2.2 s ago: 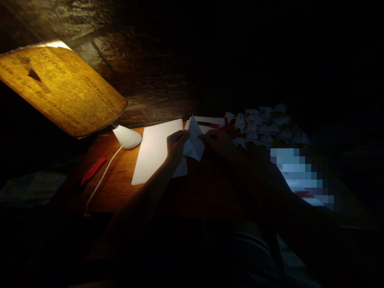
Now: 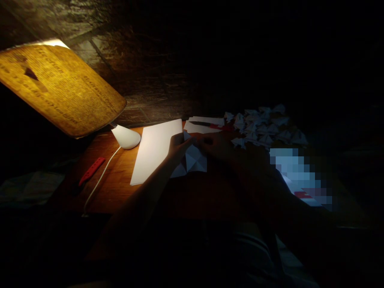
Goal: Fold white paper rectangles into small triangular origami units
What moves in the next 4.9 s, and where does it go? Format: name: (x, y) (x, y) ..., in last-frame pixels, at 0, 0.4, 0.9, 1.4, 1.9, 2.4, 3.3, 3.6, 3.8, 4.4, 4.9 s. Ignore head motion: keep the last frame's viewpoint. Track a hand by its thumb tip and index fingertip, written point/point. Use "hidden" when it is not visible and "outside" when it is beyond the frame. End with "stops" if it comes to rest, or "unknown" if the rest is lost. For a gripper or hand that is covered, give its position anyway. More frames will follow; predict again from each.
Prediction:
creased white origami paper: (196, 156) (198, 155) (194, 151) (194, 151) (193, 151) (195, 152) (193, 150) (192, 150) (190, 150) (191, 150) (194, 150)
left hand: (198, 137)/(192, 143) (199, 138)/(194, 142) (195, 133)/(189, 139) (196, 136)/(190, 141) (193, 134)/(188, 141) (197, 137)/(191, 142) (183, 129)/(177, 137) (182, 130)/(174, 137) (180, 129)/(173, 136) (180, 127)/(174, 136) (193, 135)/(187, 136)

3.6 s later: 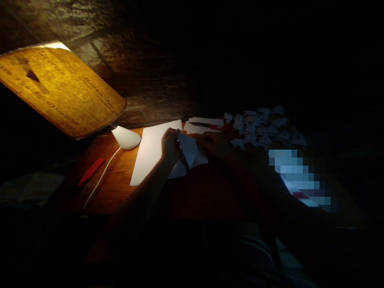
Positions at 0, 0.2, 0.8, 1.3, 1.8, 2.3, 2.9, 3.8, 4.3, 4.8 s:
creased white origami paper: (191, 150) (190, 150) (190, 151) (193, 151) (198, 156) (200, 159) (200, 160) (195, 154) stops
left hand: (181, 131)/(174, 137) (180, 130)/(172, 137) (180, 127)/(173, 136) (192, 135)/(187, 137) (199, 141)/(193, 142) (198, 144)/(195, 144) (197, 144)/(196, 143) (190, 138)/(188, 139) stops

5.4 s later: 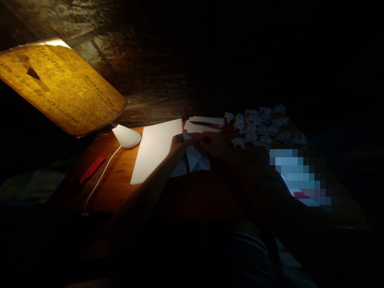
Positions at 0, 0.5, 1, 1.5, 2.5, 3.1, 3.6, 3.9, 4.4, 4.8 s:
creased white origami paper: (197, 156) (198, 154) (198, 154) (198, 152) (190, 150) (190, 146) (190, 150) (190, 150) (191, 154) (197, 150)
left hand: (196, 140)/(192, 141) (192, 134)/(188, 139) (190, 132)/(186, 137) (183, 127)/(178, 135) (181, 126)/(176, 135) (181, 123)/(188, 125) (186, 123)/(189, 132) (186, 125)/(191, 134) (196, 137)/(194, 138) (201, 143)/(200, 126)
right hand: (197, 142)/(201, 145) (198, 141)/(201, 144) (196, 140)/(202, 144) (196, 140)/(204, 143) (197, 142)/(201, 146) (199, 138)/(203, 143) (189, 147)/(200, 145) (193, 137)/(199, 146) (196, 137)/(201, 141) (204, 133)/(204, 132)

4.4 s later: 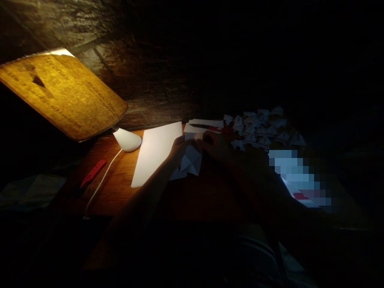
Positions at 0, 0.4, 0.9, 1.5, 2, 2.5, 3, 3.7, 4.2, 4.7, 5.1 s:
creased white origami paper: (191, 156) (196, 152) (197, 154) (194, 155) (195, 154) (195, 156) (195, 149) (200, 151) (201, 152) (198, 151) (197, 150)
left hand: (196, 140)/(194, 140) (200, 146)/(200, 128) (197, 137)/(204, 135) (198, 140)/(200, 137) (197, 140)/(200, 135) (198, 142)/(201, 137) (193, 137)/(192, 134) (195, 136)/(198, 136) (198, 140)/(197, 135) (196, 137)/(196, 137) (196, 138)/(194, 141)
right hand: (196, 140)/(201, 143) (203, 136)/(203, 134) (202, 134)/(205, 133) (193, 139)/(203, 141) (197, 140)/(201, 141) (197, 144)/(200, 140) (197, 141)/(201, 142) (202, 141)/(201, 144) (197, 137)/(200, 144) (193, 141)/(204, 146) (194, 141)/(203, 144)

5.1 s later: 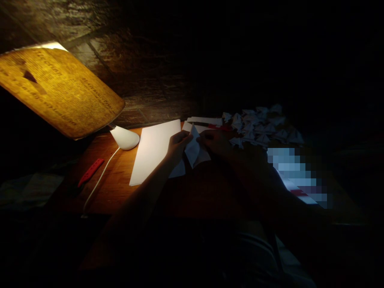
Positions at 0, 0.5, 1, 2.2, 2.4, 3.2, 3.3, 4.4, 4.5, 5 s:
creased white origami paper: (196, 148) (197, 143) (196, 144) (199, 142) (198, 142) (197, 143) (197, 147) (194, 158) (193, 158) (192, 155)
left hand: (194, 136)/(192, 138) (196, 135)/(191, 142) (196, 135)/(190, 143) (194, 134)/(188, 145) (194, 134)/(186, 145) (192, 134)/(186, 143) (192, 134)/(186, 143) (190, 131)/(185, 142) (190, 131)/(184, 141) (185, 126)/(185, 137)
right hand: (192, 138)/(201, 142) (197, 136)/(201, 138) (198, 132)/(201, 138) (199, 130)/(207, 137) (199, 129)/(206, 138) (196, 132)/(205, 140) (194, 135)/(204, 142) (190, 148)/(197, 151) (190, 149)/(196, 151) (191, 145)/(199, 150)

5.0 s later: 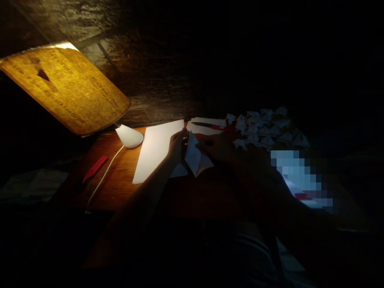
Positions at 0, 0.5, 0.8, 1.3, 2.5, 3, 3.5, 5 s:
left hand: (190, 126)/(189, 137) (199, 136)/(192, 142) (199, 137)/(191, 142) (200, 137)/(192, 143) (201, 139)/(195, 142) (199, 137)/(191, 144) (197, 137)/(190, 143) (203, 143)/(195, 148)
right hand: (195, 145)/(203, 150) (199, 140)/(204, 146) (199, 139)/(204, 145) (198, 142)/(205, 146) (196, 143)/(206, 147) (195, 141)/(207, 145) (197, 139)/(208, 144) (200, 131)/(208, 140)

